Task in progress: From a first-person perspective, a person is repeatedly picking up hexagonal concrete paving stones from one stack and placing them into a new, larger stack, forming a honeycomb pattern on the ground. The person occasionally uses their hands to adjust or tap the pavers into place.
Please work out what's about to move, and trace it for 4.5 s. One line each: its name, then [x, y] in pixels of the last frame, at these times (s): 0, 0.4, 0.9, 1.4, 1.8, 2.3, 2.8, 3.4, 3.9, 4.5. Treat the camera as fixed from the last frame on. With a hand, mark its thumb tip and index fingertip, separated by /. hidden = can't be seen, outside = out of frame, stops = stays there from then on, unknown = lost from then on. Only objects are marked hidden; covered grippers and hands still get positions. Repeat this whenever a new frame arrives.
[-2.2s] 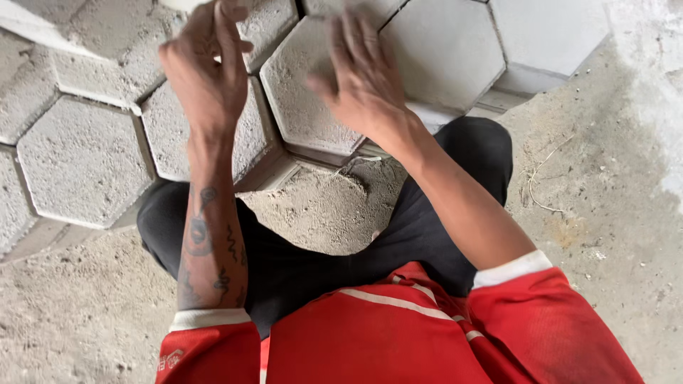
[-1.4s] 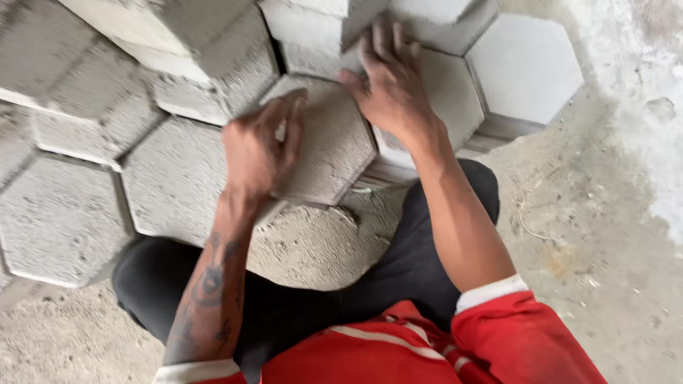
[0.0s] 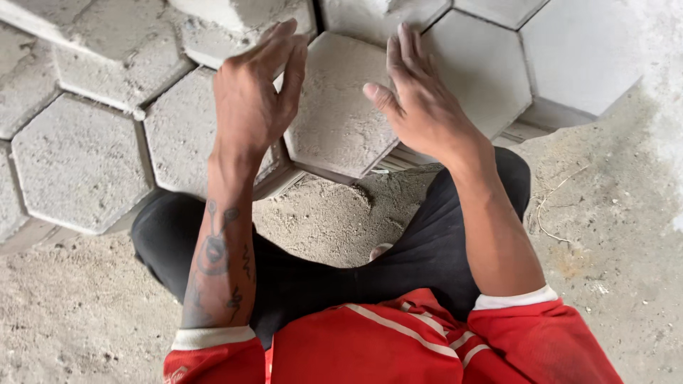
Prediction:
left hand: [301, 47]/[304, 62] [248, 37]/[239, 66] [258, 56]/[265, 52] [257, 55]/[261, 59] [254, 50]/[252, 66] [247, 51]/[243, 60] unknown
right hand: [368, 86]/[392, 37] [305, 116]/[329, 42] [326, 190]/[337, 68] [308, 177]/[318, 74] [292, 150]/[296, 76] [298, 129]/[291, 75] [341, 151]/[332, 108] [331, 79]/[375, 31] [289, 65]/[336, 18] [269, 37]/outside

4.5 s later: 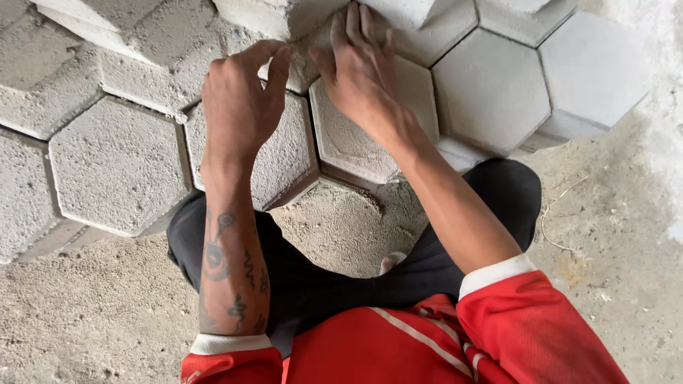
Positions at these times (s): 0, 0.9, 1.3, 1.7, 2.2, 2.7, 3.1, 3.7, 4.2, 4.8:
left hand: [287, 51]/[287, 54] [293, 51]/[273, 91] [290, 101]/[285, 78] [277, 109]/[275, 87] [196, 122]/[198, 100] [199, 134]/[210, 122] [200, 122]/[215, 107] [219, 85]/[230, 76] [206, 91]/[213, 83] [209, 95]/[216, 87]
right hand: [314, 49]/[338, 15] [349, 99]/[368, 50] [343, 97]/[371, 48] [346, 94]/[372, 47] [327, 86]/[359, 53] [326, 90]/[352, 73] [321, 90]/[348, 54] [300, 64]/[348, 20] [267, 85]/[305, 36] [284, 83]/[309, 35]

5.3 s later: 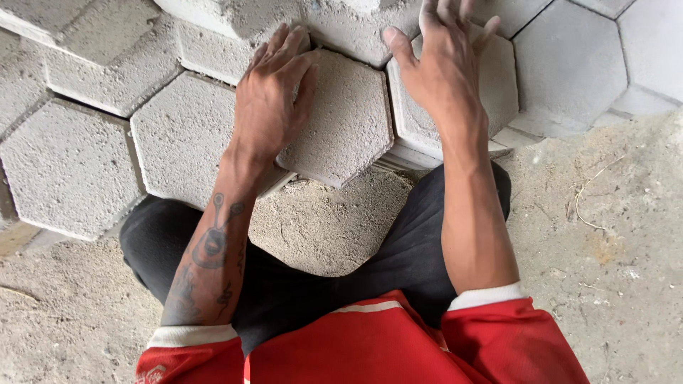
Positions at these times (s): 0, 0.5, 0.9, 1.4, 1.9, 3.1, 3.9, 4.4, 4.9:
left hand: [313, 68]/[317, 59] [304, 66]/[306, 57] [276, 63]/[282, 60] [209, 38]/[208, 66] [207, 44]/[207, 39] [222, 43]/[224, 43] [213, 46]/[216, 57] [203, 49]/[211, 78] [246, 59]/[249, 55]
right hand: [386, 37]/outside [376, 54]/[398, 13] [332, 75]/[366, 28] [278, 67]/[315, 14] [287, 43]/outside [293, 70]/[302, 20] [277, 69]/[294, 22] [261, 82]/[260, 45] [303, 98]/[333, 44]

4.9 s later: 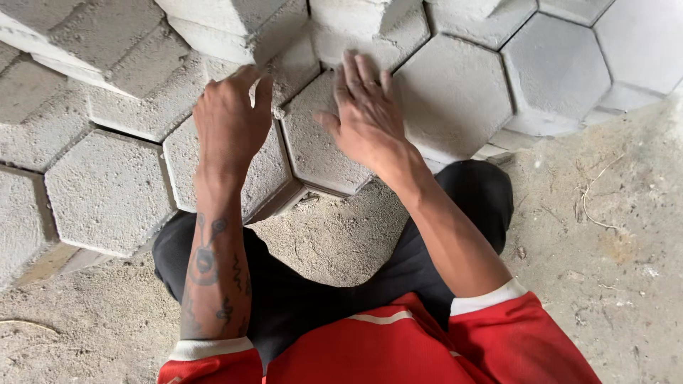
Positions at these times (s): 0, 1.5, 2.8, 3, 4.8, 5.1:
left hand: [266, 77]/[268, 74] [280, 72]/[280, 86] unknown
right hand: [316, 108]/[340, 59] [311, 138]/[323, 83] [318, 223]/[308, 159] [304, 149]/[316, 90] [315, 184]/[323, 114] [312, 237]/[306, 171]

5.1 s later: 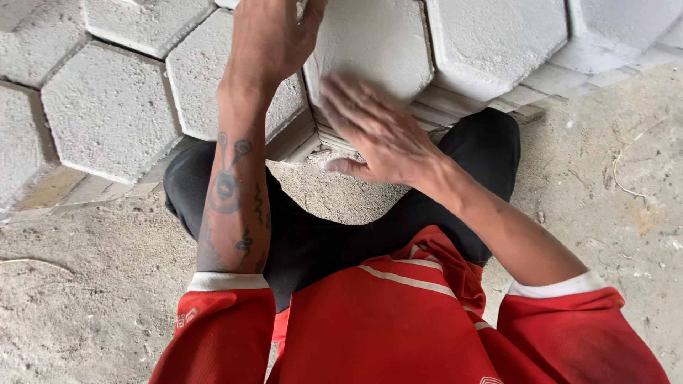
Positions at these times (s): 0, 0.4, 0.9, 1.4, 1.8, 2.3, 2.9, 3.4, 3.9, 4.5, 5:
right hand: [327, 167]/[322, 93] [408, 87]/[437, 30] [450, 68]/[509, 12] [437, 39]/outside outside outside outside [299, 27]/outside [307, 15]/outside [282, 9]/outside [252, 10]/outside

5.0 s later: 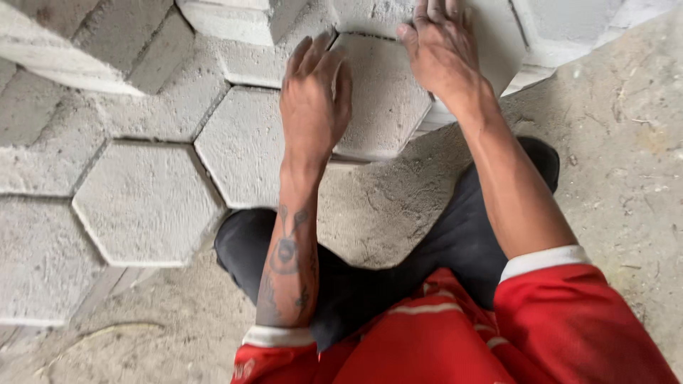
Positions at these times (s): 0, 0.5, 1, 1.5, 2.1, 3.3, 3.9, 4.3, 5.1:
left hand: [340, 71]/[344, 58] [334, 79]/[336, 64] [336, 24]/[340, 27] [357, 37]/[358, 34] [363, 41]/[364, 42] [340, 36]/[346, 37] [299, 43]/[294, 50] [277, 52]/[267, 53] [282, 57]/[274, 58]
right hand: [397, 36]/outside [397, 33]/outside [363, 38]/outside outside outside [377, 27]/outside [317, 66]/[342, 7] [308, 64]/[331, 3] [324, 47]/[308, 10]

